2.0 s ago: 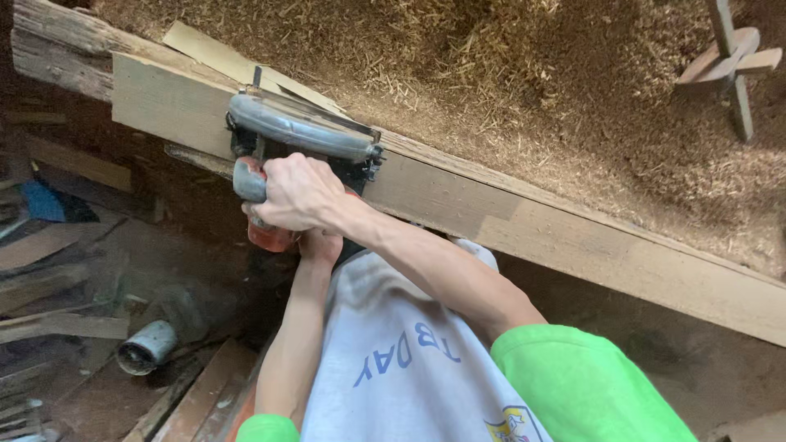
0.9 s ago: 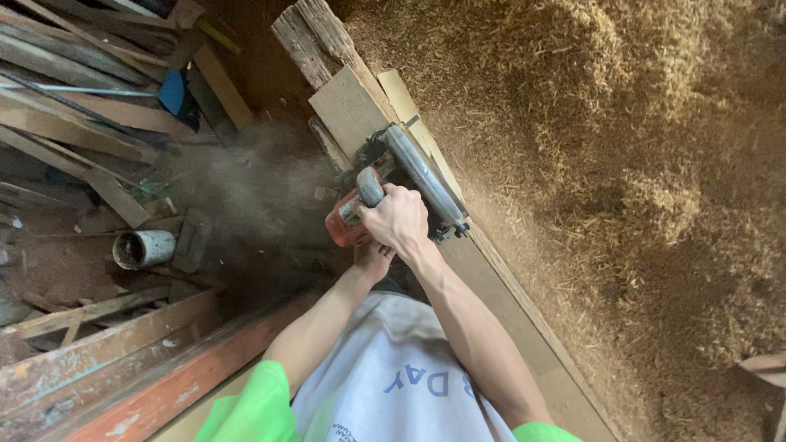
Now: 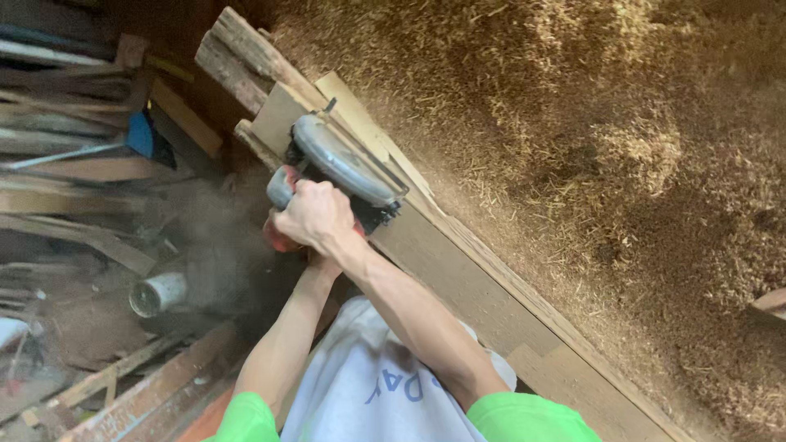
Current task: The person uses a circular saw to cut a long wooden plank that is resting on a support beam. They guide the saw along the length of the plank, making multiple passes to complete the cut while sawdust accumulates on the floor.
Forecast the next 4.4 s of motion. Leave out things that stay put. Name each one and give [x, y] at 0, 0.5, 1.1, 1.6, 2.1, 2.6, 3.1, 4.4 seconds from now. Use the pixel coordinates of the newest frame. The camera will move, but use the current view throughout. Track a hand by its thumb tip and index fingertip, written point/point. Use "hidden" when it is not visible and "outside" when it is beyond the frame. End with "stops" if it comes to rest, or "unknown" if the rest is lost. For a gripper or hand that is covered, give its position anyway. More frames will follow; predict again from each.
red and grey circular saw: [329, 184] [320, 177] [312, 164] [285, 157] [276, 146] [271, 142] [266, 127] [658, 425]
long light-brown wooden plank: [491, 317] [491, 317] [491, 317] [491, 317] [491, 317] [491, 317] [491, 317] [530, 297]
left hand: [351, 234]/[345, 219] [306, 209]/[307, 212] [300, 205]/[299, 202] [281, 192]/[279, 184] [303, 195]/[297, 189] [274, 174]/[285, 177] [275, 171]/[289, 172] [371, 216]/[431, 191]
right hand: [277, 212]/[299, 200] [269, 208]/[290, 203] [264, 186]/[280, 181] [238, 187]/[249, 182] [228, 160]/[243, 156] [229, 146]/[229, 135] [211, 145]/[225, 126] [613, 434]/[626, 431]

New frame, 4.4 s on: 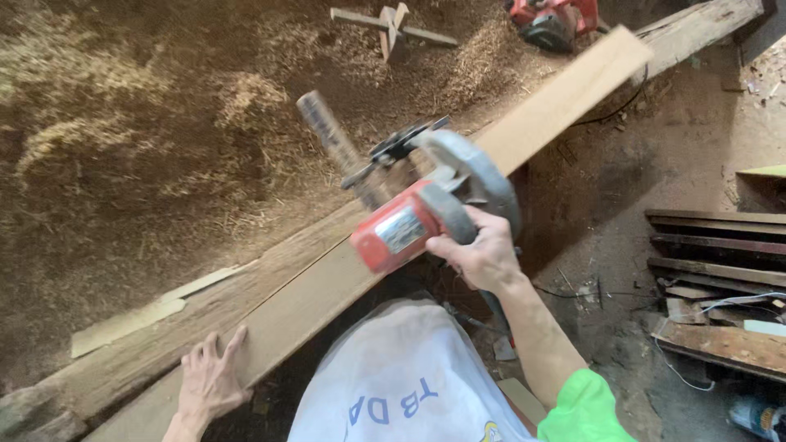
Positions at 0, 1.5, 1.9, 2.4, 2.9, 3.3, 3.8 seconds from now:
red and grey circular saw: [430, 206] [414, 199] [435, 240] [514, 272] [643, 248] [672, 230] [733, 138]
long light-brown wooden plank: [356, 258] [225, 138] [215, 161] [223, 262] [361, 355] [464, 342] [563, 286]
left hand: [248, 396]/[241, 327] [361, 344]/[316, 326] [427, 339]/[386, 360] [469, 330]/[449, 354] [500, 297]/[485, 289] [558, 309]/[540, 299] [625, 247]/[604, 242]
right hand: [432, 244]/[438, 229] [449, 235]/[434, 209] [467, 252]/[456, 241] [540, 276]/[533, 265] [667, 255]/[655, 244] [691, 234]/[679, 226] [754, 142]/[742, 137]

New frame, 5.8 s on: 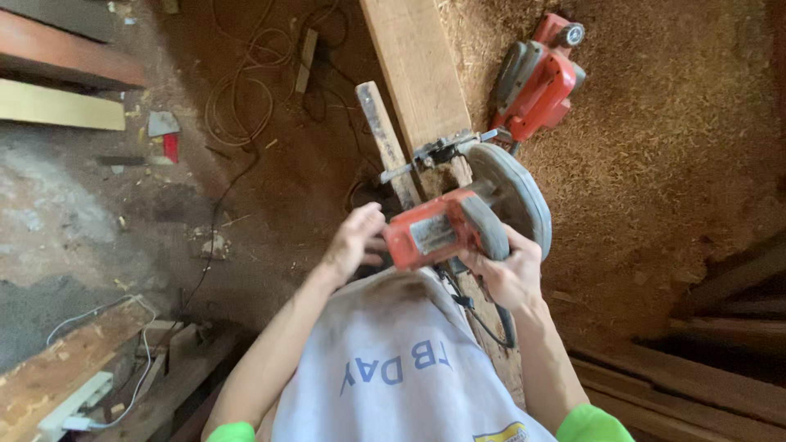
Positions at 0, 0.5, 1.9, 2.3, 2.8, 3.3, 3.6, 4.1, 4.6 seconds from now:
red and grey circular saw: [464, 215] [469, 222] [464, 196] [459, 190] [443, 163] [431, 145] [441, 149] [435, 138] [425, 131]
left hand: [374, 219]/[375, 211] [416, 230]/[400, 223] [404, 203]/[390, 201] [393, 195]/[385, 198] [378, 162]/[369, 171] [365, 141]/[355, 154] [359, 154]/[384, 150] [335, 133]/[362, 141] [336, 132]/[360, 130]
right hand: [460, 252]/[469, 233] [477, 244]/[476, 245] [456, 220]/[466, 211] [447, 215]/[458, 202] [430, 182]/[442, 169] [416, 163]/[428, 148] [425, 174]/[430, 155] [409, 158]/[419, 149] [403, 138]/[411, 129]

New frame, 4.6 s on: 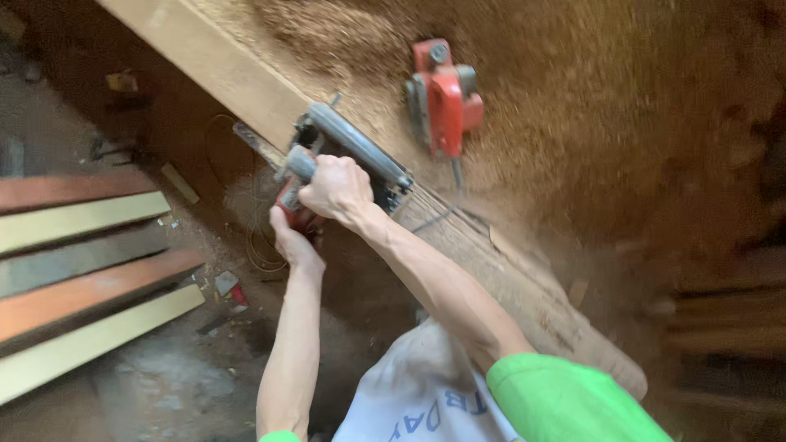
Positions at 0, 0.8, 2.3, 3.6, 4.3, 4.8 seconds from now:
red and grey circular saw: [338, 169] [313, 168] [296, 137] [276, 132] [261, 139] [264, 120]
left hand: [270, 208]/[295, 194] [314, 221]/[332, 221] [356, 235]/[358, 226] [256, 158]/[263, 165] [319, 199]/[336, 205] [251, 140]/[253, 168]
right hand: [310, 188]/[319, 176] [286, 171]/[305, 156] [269, 138]/[292, 134] [247, 130]/[273, 123] [244, 132]/[271, 123] [239, 120]/[263, 115]

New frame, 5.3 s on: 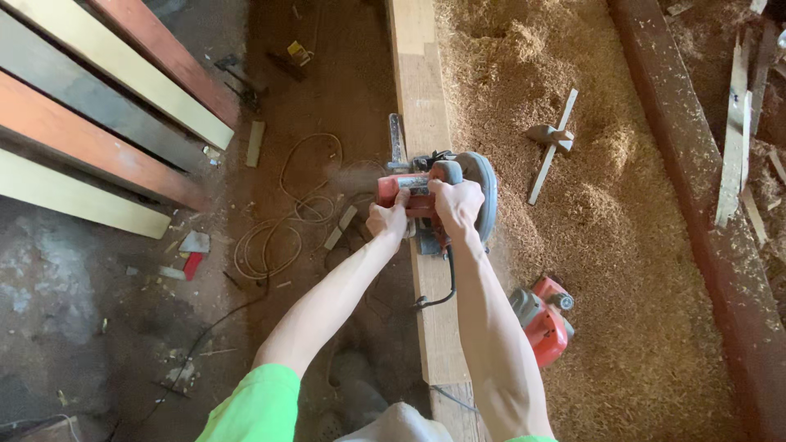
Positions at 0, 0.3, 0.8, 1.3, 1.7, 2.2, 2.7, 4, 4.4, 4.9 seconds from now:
red and grey circular saw: [436, 196] [436, 190] [438, 186] [441, 179] [443, 171] [442, 161] [433, 142] [430, 132] [438, 138] [437, 139]
left hand: [406, 189]/[382, 206] [406, 186]/[386, 202] [406, 181]/[371, 194] [405, 173]/[384, 188] [400, 154]/[399, 163] [391, 145]/[392, 158] [398, 138]/[394, 158] [402, 128]/[394, 148] [402, 132]/[403, 143] [401, 124]/[399, 138]
right hand: [433, 183]/[446, 190] [431, 178]/[447, 187] [436, 170]/[447, 180] [441, 162]/[450, 170] [435, 155]/[436, 158] [434, 144]/[436, 147] [436, 125]/[442, 134] [430, 109]/[441, 124] [433, 117]/[436, 114] [427, 121]/[428, 127]

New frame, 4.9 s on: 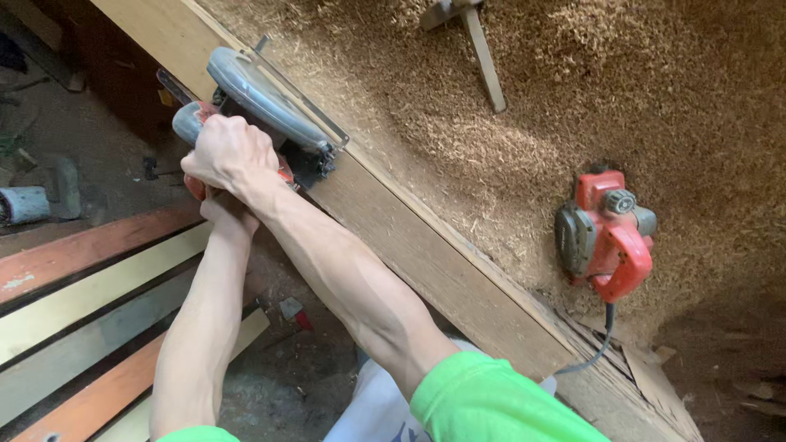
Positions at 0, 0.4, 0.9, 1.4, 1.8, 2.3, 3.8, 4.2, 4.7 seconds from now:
red and grey circular saw: [252, 129] [236, 117] [213, 111] [199, 95] [190, 90] [168, 82] [94, 16] [79, 2] outside
left hand: [205, 149]/[227, 155] [198, 142]/[223, 150] [190, 130]/[218, 146] [183, 110]/[214, 142] [174, 106]/[200, 140] [144, 100]/[175, 125] [80, 36]/[115, 72] [62, 21]/[103, 65] [49, 9]/[98, 55]
right hand: [202, 160]/[216, 153] [183, 150]/[206, 128] [170, 117]/[197, 109] [160, 100]/[193, 83] [159, 96]/[188, 77] [138, 84]/[165, 71] [52, 14]/[81, 15] outside outside

